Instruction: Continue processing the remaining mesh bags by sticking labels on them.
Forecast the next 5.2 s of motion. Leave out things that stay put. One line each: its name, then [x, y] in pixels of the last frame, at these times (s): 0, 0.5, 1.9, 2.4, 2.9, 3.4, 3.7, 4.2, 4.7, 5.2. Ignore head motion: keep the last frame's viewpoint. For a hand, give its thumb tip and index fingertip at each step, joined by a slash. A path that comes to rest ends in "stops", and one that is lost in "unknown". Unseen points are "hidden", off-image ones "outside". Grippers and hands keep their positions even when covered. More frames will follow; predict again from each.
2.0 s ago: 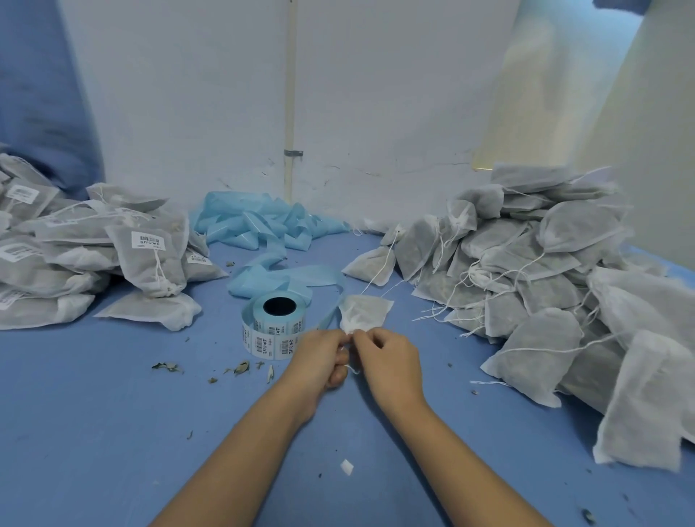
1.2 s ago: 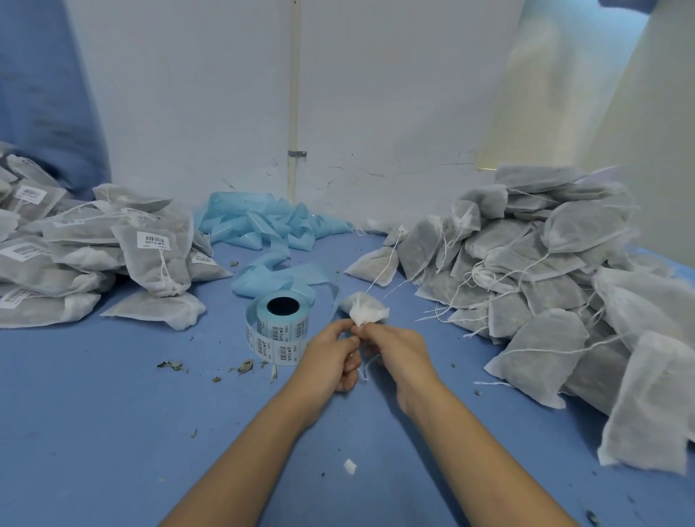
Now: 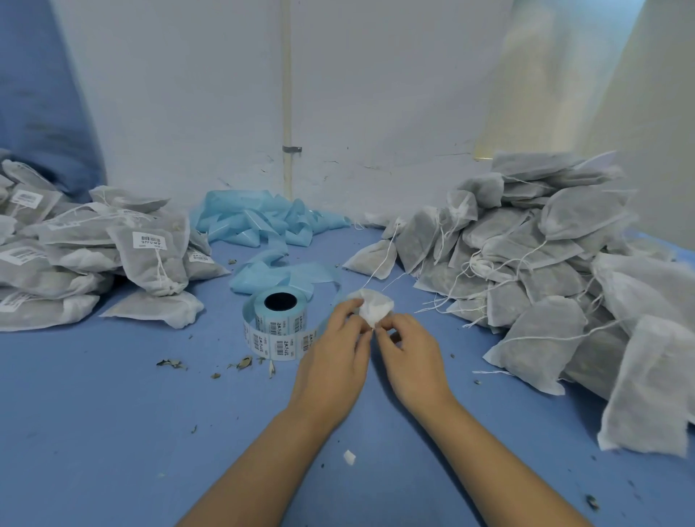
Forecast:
white mesh drawstring bag: [371, 305] [351, 281] [371, 309] [370, 312] [369, 314] [370, 315] [344, 307] [348, 310] [350, 297] [342, 297]
left hand: [368, 327]/[372, 323] [354, 318]/[366, 314] [357, 319]/[365, 322] [360, 318]/[366, 323] [358, 320]/[362, 326] [349, 328]/[357, 307] [325, 289]/[336, 270] [320, 281]/[331, 277] [371, 309]/[359, 302] [339, 293]/[342, 291]
right hand: [380, 329]/[374, 335] [379, 337]/[366, 287] [362, 332]/[366, 336] [382, 319]/[382, 320] [396, 309]/[397, 309] [398, 319]/[395, 321] [377, 318]/[392, 317] [365, 318]/[376, 321] [368, 316]/[377, 321] [350, 326]/[361, 330]

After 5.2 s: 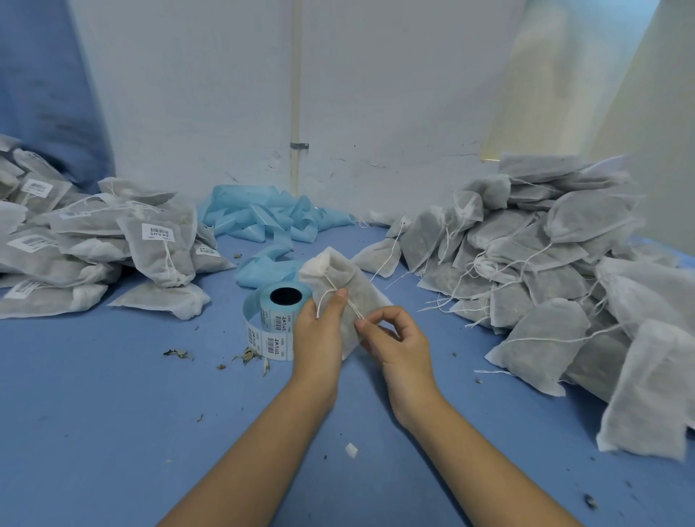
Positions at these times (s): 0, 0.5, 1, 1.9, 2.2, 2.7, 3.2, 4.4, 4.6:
white mesh drawstring bag: [347, 293] [333, 305] [321, 327] [344, 353] [338, 352] [337, 349] [336, 348] [323, 304] [320, 299]
roll of barcode labels on blue backing: [282, 312] [282, 312] [275, 292] [272, 311] stops
white barcode sticker: hidden hidden [355, 326] [378, 318] [372, 321] [365, 315] [363, 316] [334, 311] [331, 312]
left hand: [344, 289]/[347, 287] [316, 303]/[311, 308] [292, 305]/[308, 315] [328, 328]/[347, 337] [326, 334]/[320, 338] [318, 333]/[313, 334] [319, 333]/[319, 331] [326, 301]/[328, 284] [322, 296]/[326, 283]
right hand: [355, 322]/[366, 326] [325, 348]/[333, 338] [378, 316]/[373, 321] [399, 310]/[397, 308] [377, 320]/[375, 299] [368, 320]/[363, 311] [366, 321]/[362, 312] [350, 317]/[340, 307] [343, 322]/[336, 314]

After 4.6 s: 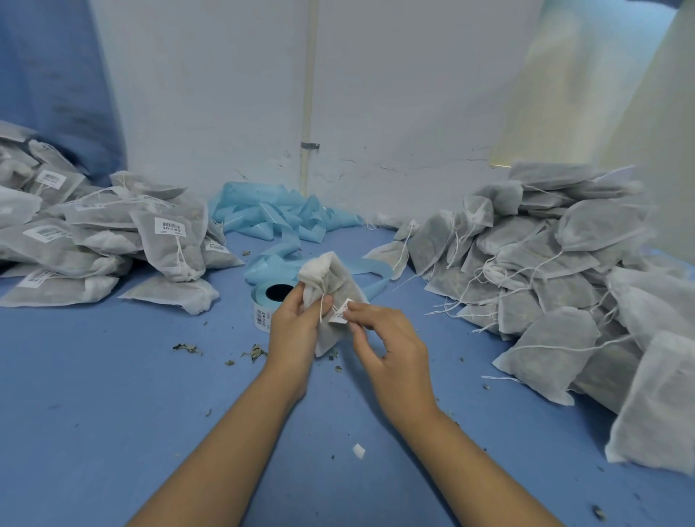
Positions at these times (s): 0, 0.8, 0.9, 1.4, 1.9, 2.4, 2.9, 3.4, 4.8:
white mesh drawstring bag: [330, 299] [350, 311] [350, 313] [368, 302] [305, 233] hidden hidden hidden hidden
white mesh drawstring bag: [481, 315] [481, 315] [481, 315] [481, 315] [481, 315] [481, 315] [489, 306] [480, 308] [383, 290]
white mesh drawstring bag: [452, 285] [452, 285] [452, 285] [452, 285] [452, 285] [452, 285] [452, 285] [452, 285] [417, 292]
white barcode sticker: [341, 312] [346, 338] [345, 340] [365, 319] [317, 244] hidden hidden hidden hidden
left hand: [331, 296]/[337, 283] [341, 309]/[345, 293] [343, 310]/[348, 294] [364, 321]/[365, 316] [319, 273]/[322, 264] [358, 297]/[367, 281] [376, 319]/[398, 311] [365, 327]/[385, 322] [336, 298]/[352, 298]
right hand: [353, 322]/[346, 315] [348, 329]/[369, 293] [341, 334]/[356, 311] [376, 309]/[370, 313] [385, 303]/[380, 311] [403, 316]/[406, 298] [467, 308]/[486, 300] [470, 316]/[463, 307] [387, 308]/[386, 304]

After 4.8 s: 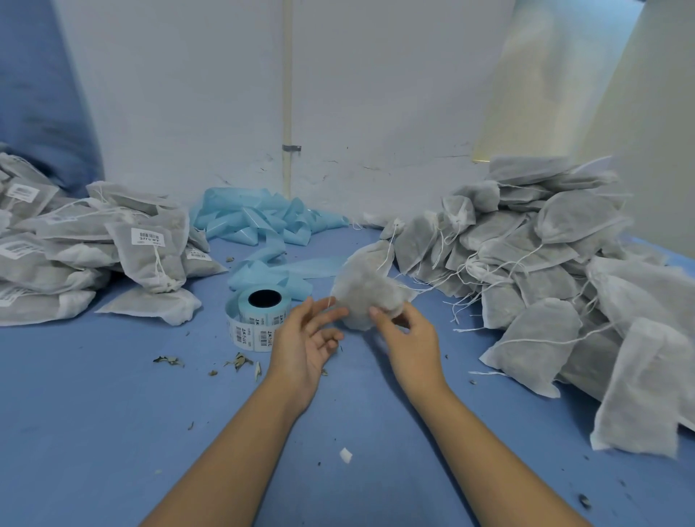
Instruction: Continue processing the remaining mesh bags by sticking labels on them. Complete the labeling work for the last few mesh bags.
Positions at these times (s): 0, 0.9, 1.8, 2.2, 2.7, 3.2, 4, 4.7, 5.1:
white mesh drawstring bag: [364, 291] [384, 295] [381, 294] [383, 294] [376, 294] [366, 281] [345, 312] [350, 309] [345, 301]
left hand: [319, 301]/[335, 300] [364, 332]/[368, 328] [351, 338]/[367, 315] [354, 345]/[373, 311] [340, 317]/[335, 326] [360, 339]/[362, 337] [354, 317]/[359, 330] [347, 311]/[352, 318] [349, 311]/[358, 314]
right hand: [371, 308]/[370, 304] [389, 309]/[380, 299] [353, 325]/[353, 330] [368, 321]/[362, 319] [373, 314]/[370, 320] [376, 332]/[366, 297] [372, 308]/[373, 301] [348, 328]/[353, 329] [350, 320]/[351, 326]

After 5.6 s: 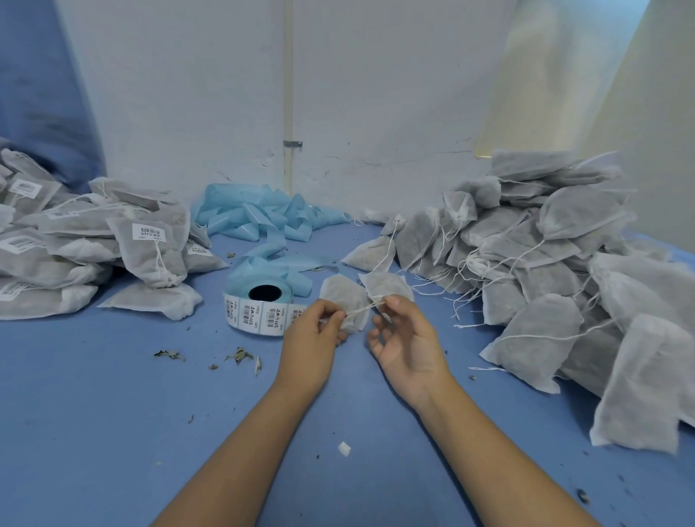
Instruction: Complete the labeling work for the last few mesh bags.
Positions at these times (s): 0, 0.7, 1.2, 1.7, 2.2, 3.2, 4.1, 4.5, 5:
white mesh drawstring bag: [345, 300] [346, 304] [345, 282] [335, 286] [321, 326] [326, 339] [327, 343] [328, 343] [327, 308]
white barcode sticker: hidden hidden hidden hidden hidden [360, 298] [353, 309] [363, 312] [384, 302]
left hand: [339, 310]/[346, 315] [332, 325]/[337, 318] [300, 264]/[309, 266] [344, 285]/[322, 275] [300, 313]/[302, 329] [313, 333]/[332, 306] [316, 337]/[338, 311] [316, 338]/[338, 314] [322, 303]/[324, 272]
right hand: [383, 302]/[384, 301] [384, 306]/[384, 307] [362, 305]/[374, 306] [352, 306]/[360, 306] [359, 328]/[351, 322] [383, 306]/[400, 289] [358, 312]/[355, 306] [369, 309]/[360, 310] [390, 296]/[384, 294]

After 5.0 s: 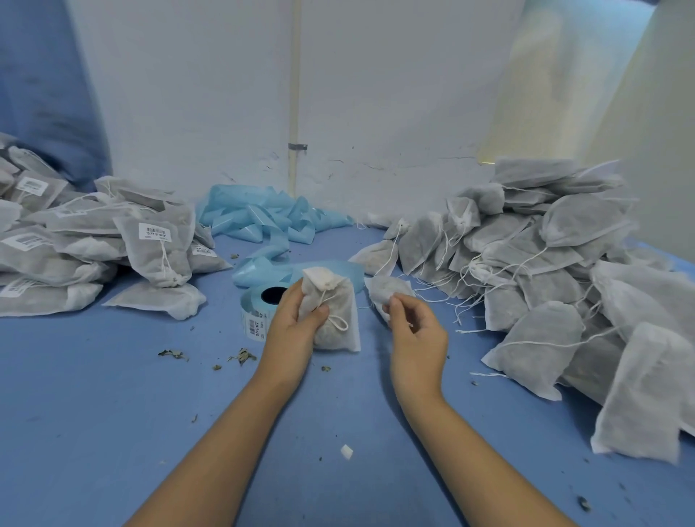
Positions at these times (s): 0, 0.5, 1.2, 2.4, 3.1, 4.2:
white mesh drawstring bag: [331, 311] [324, 295] [319, 295] [274, 260] [221, 212] [221, 212]
white mesh drawstring bag: [389, 293] [389, 293] [389, 293] [389, 293] [389, 293] [358, 311]
white barcode sticker: [388, 306] [338, 307] [329, 316] [294, 269] [205, 212] [205, 212]
left hand: [326, 305]/[328, 275] [322, 296]/[327, 276] [294, 273]/[310, 277] [283, 268]/[285, 273] [287, 255]/[219, 215] [341, 319]/[343, 335]
right hand: [394, 300]/[387, 298] [353, 318]/[347, 308] [338, 334]/[330, 320] [357, 326]/[354, 292] [377, 328]/[374, 302] [366, 336]/[353, 310]

